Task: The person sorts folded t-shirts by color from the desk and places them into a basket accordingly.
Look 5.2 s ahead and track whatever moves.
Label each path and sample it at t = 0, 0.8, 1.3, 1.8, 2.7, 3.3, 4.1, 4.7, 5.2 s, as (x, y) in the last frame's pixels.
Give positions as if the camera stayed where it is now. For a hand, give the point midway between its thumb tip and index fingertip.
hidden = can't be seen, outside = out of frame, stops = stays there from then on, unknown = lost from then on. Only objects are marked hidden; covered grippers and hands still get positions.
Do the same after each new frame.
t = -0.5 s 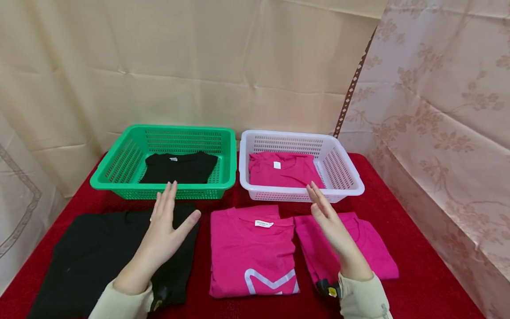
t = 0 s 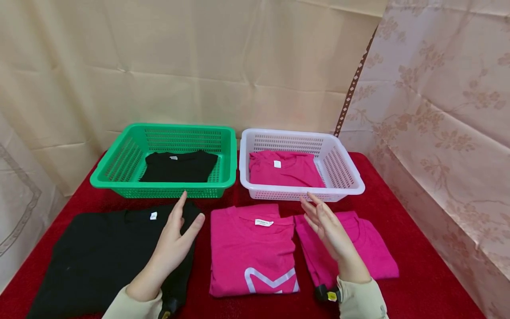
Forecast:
pink t-shirt with star print: (253, 251) (253, 251) (253, 251) (253, 251) (253, 249) (254, 248) (260, 244) (266, 217) (271, 194)
left hand: (196, 203) (213, 217) (217, 222) (219, 228) (222, 234) (228, 244) (229, 235) (231, 209) (233, 184)
right hand: (312, 198) (300, 206) (298, 209) (297, 213) (290, 228) (281, 234) (290, 210) (303, 188) (304, 177)

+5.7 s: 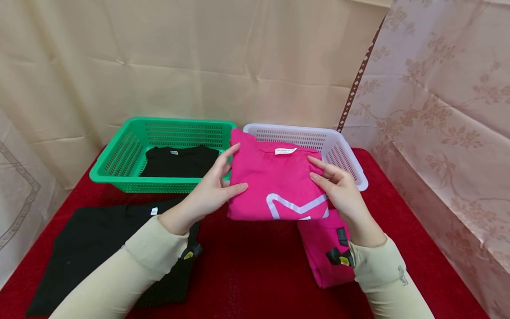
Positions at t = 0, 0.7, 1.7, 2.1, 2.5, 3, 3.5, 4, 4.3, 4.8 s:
pink t-shirt with star print: (278, 178) (283, 155) (284, 152) (284, 152) (285, 155) (286, 157) (284, 165) stops
left hand: (245, 164) (257, 141) (261, 143) (262, 144) (262, 149) (261, 150) (258, 147) (265, 147) (272, 151) (280, 168)
right hand: (308, 166) (316, 144) (310, 143) (310, 145) (310, 147) (310, 149) (314, 148) (322, 145) (328, 148) (344, 165)

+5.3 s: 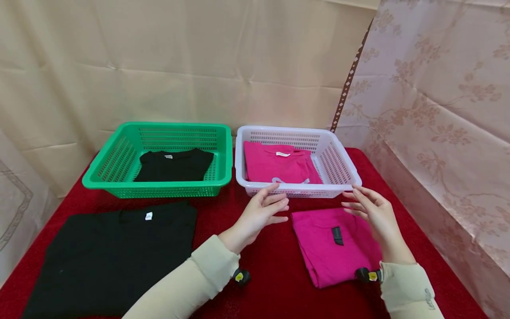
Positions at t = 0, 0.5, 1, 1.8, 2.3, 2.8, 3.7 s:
magenta t-shirt with black label: (343, 246) (343, 246) (343, 246) (343, 246) (343, 246) (343, 243) (317, 219)
left hand: (283, 192) (300, 217) (309, 235) (318, 240) (321, 240) (320, 238) (288, 206)
right hand: (353, 190) (374, 205) (378, 216) (361, 221) (358, 225) (362, 224) (351, 214)

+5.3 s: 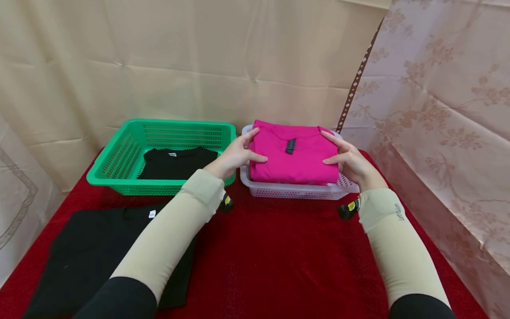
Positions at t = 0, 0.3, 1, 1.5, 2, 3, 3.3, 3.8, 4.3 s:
magenta t-shirt with black label: (293, 154) (292, 154) (288, 167) stops
left hand: (265, 142) (264, 142) (256, 146) (245, 146) (231, 157) (169, 201) (149, 208) (119, 224) (99, 229)
right hand: (322, 145) (320, 145) (327, 149) (326, 147) (313, 153) (261, 189) (247, 196) (235, 208) (226, 219)

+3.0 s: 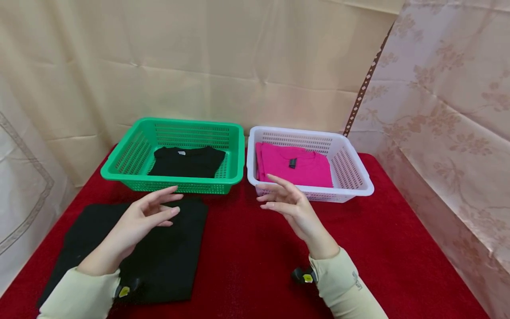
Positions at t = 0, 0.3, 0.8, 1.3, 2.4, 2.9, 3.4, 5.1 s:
left hand: (178, 198) (159, 204) (131, 218) (112, 222) (81, 218) (80, 226) (91, 221) unknown
right hand: (268, 188) (254, 195) (242, 206) (233, 217) (212, 227) (202, 230) (195, 233) (182, 235)

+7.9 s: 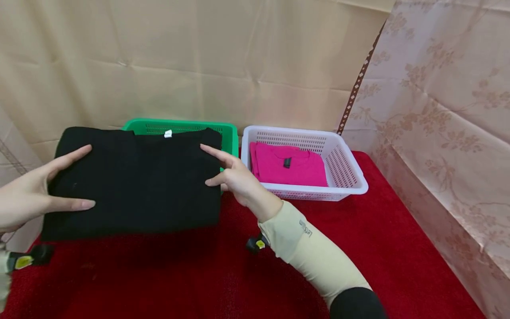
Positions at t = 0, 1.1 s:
large folded black t-shirt: (135, 183) (169, 143)
left hand: (95, 173) (135, 133)
right hand: (203, 162) (222, 132)

